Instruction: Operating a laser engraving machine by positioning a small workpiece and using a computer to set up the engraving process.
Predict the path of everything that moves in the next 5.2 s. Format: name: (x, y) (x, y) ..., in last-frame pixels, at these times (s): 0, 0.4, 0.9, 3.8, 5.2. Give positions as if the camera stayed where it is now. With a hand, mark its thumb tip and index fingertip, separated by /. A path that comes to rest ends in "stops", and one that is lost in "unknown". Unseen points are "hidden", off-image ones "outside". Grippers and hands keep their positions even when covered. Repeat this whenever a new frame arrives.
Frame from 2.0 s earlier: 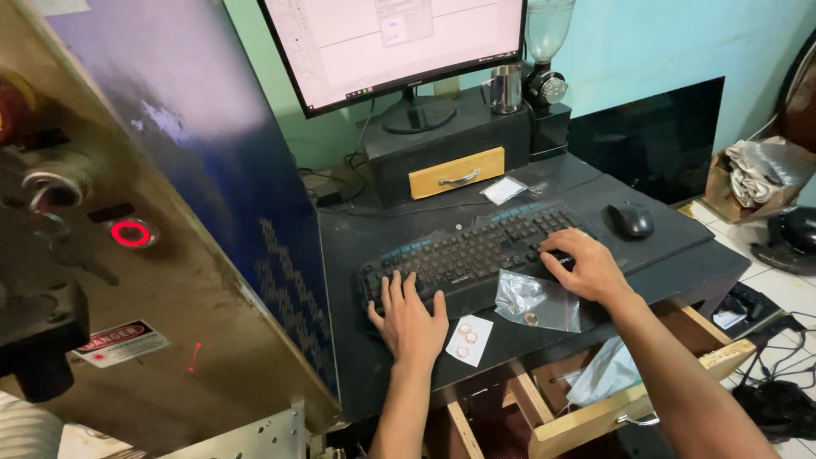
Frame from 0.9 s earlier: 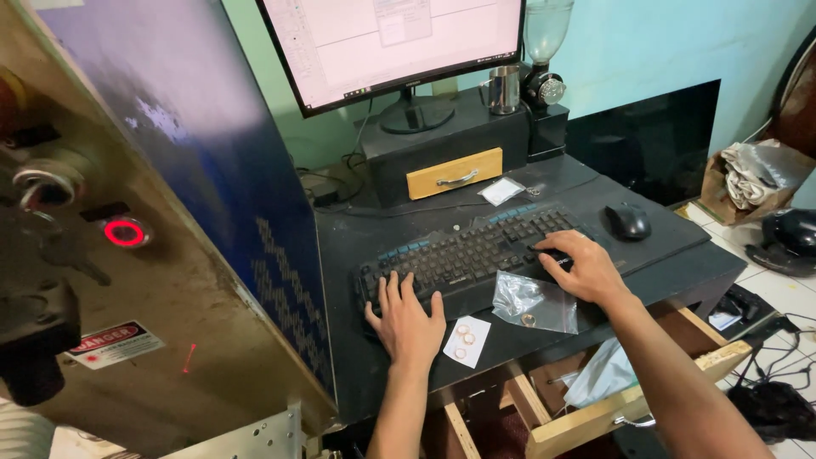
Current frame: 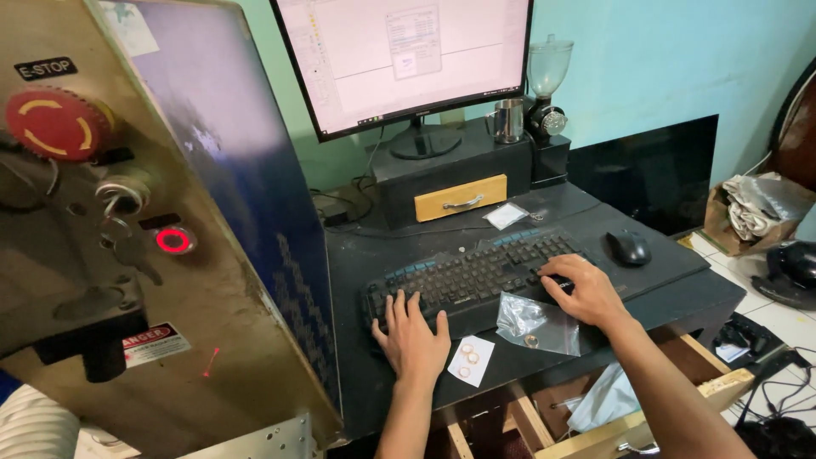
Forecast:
right hand: (544, 280)/(540, 273) (544, 281)/(541, 275) (544, 281)/(541, 273) (510, 276)/(505, 269) (541, 278)/(544, 281)

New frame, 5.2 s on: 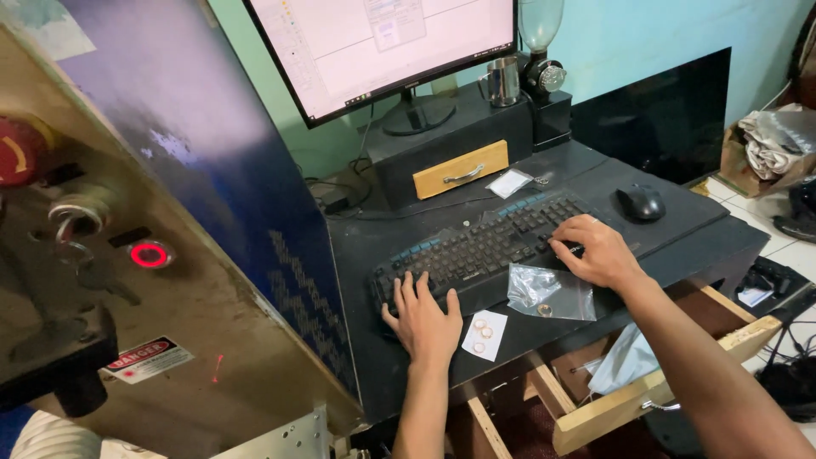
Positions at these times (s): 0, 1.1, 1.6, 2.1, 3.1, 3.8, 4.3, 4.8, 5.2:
right hand: (552, 240)/(555, 242) (551, 243)/(554, 240) (551, 243)/(554, 242) (571, 222)/(579, 214) (618, 207)/(629, 185) stops

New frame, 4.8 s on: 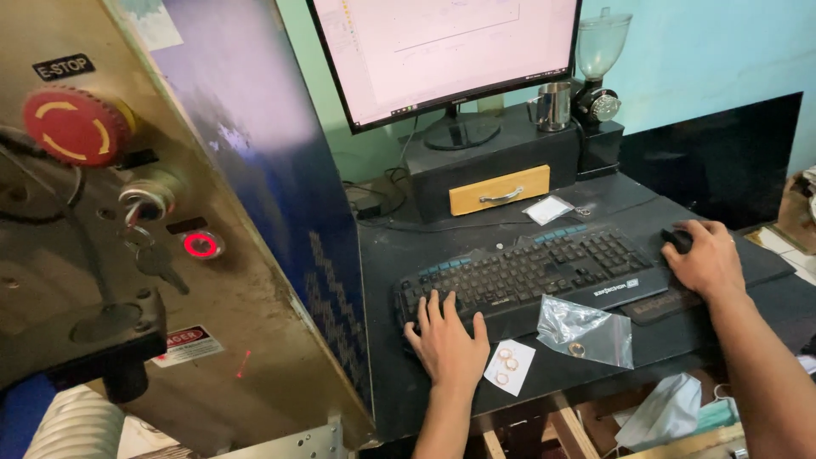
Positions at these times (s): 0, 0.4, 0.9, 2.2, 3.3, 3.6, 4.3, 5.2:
black computer mouse: (683, 240) (686, 239) (688, 242) (688, 243) (692, 243) (680, 242) (697, 253) (697, 253)
left hand: (478, 313)/(452, 295) (477, 315)/(451, 297) (477, 318)/(451, 299) (465, 325)/(435, 309) (463, 325)/(447, 308) (465, 323)/(449, 305) (466, 327)/(461, 300) (469, 322)/(459, 306)
right hand: (666, 245)/(675, 224) (668, 245)/(681, 226) (670, 244)/(682, 229) (675, 245)/(689, 228) (677, 243)/(689, 232) (665, 241)/(660, 224) (625, 243)/(627, 236) (650, 246)/(648, 234)

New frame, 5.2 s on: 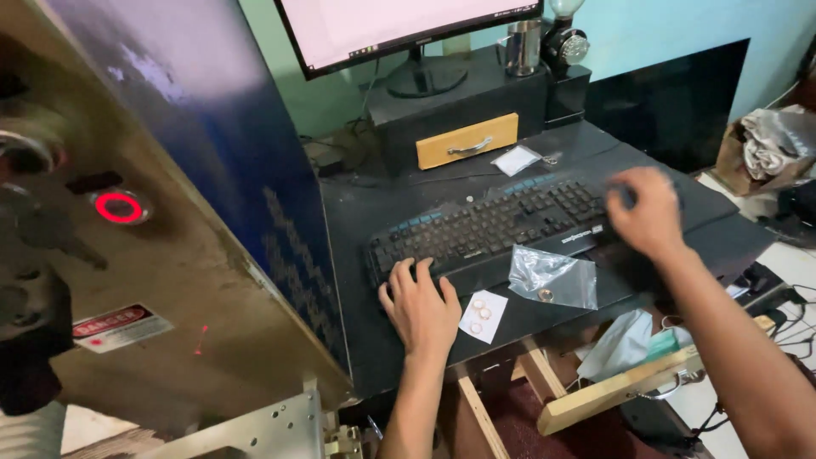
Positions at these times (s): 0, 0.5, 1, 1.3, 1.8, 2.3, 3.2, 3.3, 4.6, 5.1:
left hand: (440, 279)/(429, 263) (438, 286)/(425, 268) (435, 292)/(419, 271) (440, 290)/(421, 270) (442, 288)/(422, 268) (441, 287)/(423, 269) (441, 287)/(422, 269) (441, 287)/(422, 267) (440, 286)/(422, 266) (443, 381)/(441, 372)
right hand: (613, 194)/(611, 181) (552, 249)/(542, 232) (553, 245)/(544, 226) (556, 247)/(549, 231) (551, 250)/(545, 232) (553, 251)/(550, 233) (540, 256)/(536, 241) (541, 256)/(536, 241) (553, 244)/(542, 221) (401, 272)/(400, 245)

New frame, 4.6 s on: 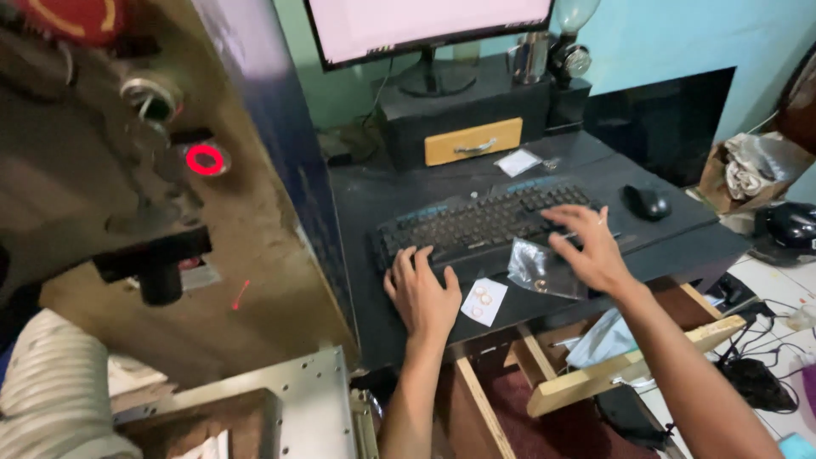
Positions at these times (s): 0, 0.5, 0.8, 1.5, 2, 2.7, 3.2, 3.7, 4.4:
brown wooden board: (191, 431) (191, 431) (191, 431) outside outside outside outside outside outside
small workpiece on white tape: (204, 449) (204, 449) (204, 449) outside (220, 452) (224, 446) (228, 441) (229, 440) (241, 436)
left hand: (446, 270)/(429, 250) (453, 344)/(452, 337) (561, 439)/(555, 412) outside outside outside outside outside outside
right hand: (551, 237)/(543, 215) (408, 256)/(407, 232) (403, 245)/(412, 233) outside/(232, 384) outside/(255, 381) outside/(236, 380) outside/(233, 378) outside/(218, 382) outside/(266, 376)

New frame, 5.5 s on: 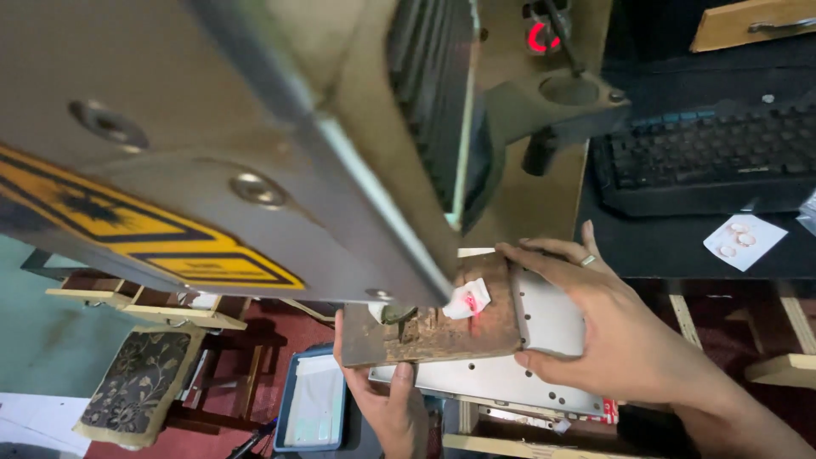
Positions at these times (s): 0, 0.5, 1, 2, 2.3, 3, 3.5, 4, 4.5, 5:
brown wooden board: (431, 316) (430, 311) (425, 317) (418, 308) (419, 310) (425, 316) (434, 325) (440, 331) (423, 329) (423, 329)
small workpiece on white tape: (467, 300) (468, 299) (456, 301) (466, 297) (466, 297) (466, 297) (475, 305) (489, 310) (499, 312) (490, 310)
left hand: (408, 357)/(336, 318) (406, 356)/(339, 313) (366, 255)/(386, 260) (344, 271)/(336, 263) unknown
right hand: (520, 361)/(502, 245) (518, 361)/(504, 246) (521, 357)/(503, 250) (618, 161)/(634, 128) (591, 157)/(608, 126) (521, 288)/(508, 254) (480, 315)/(528, 314) (520, 326)/(489, 296) (584, 306)/(529, 325) (543, 316)/(498, 312)

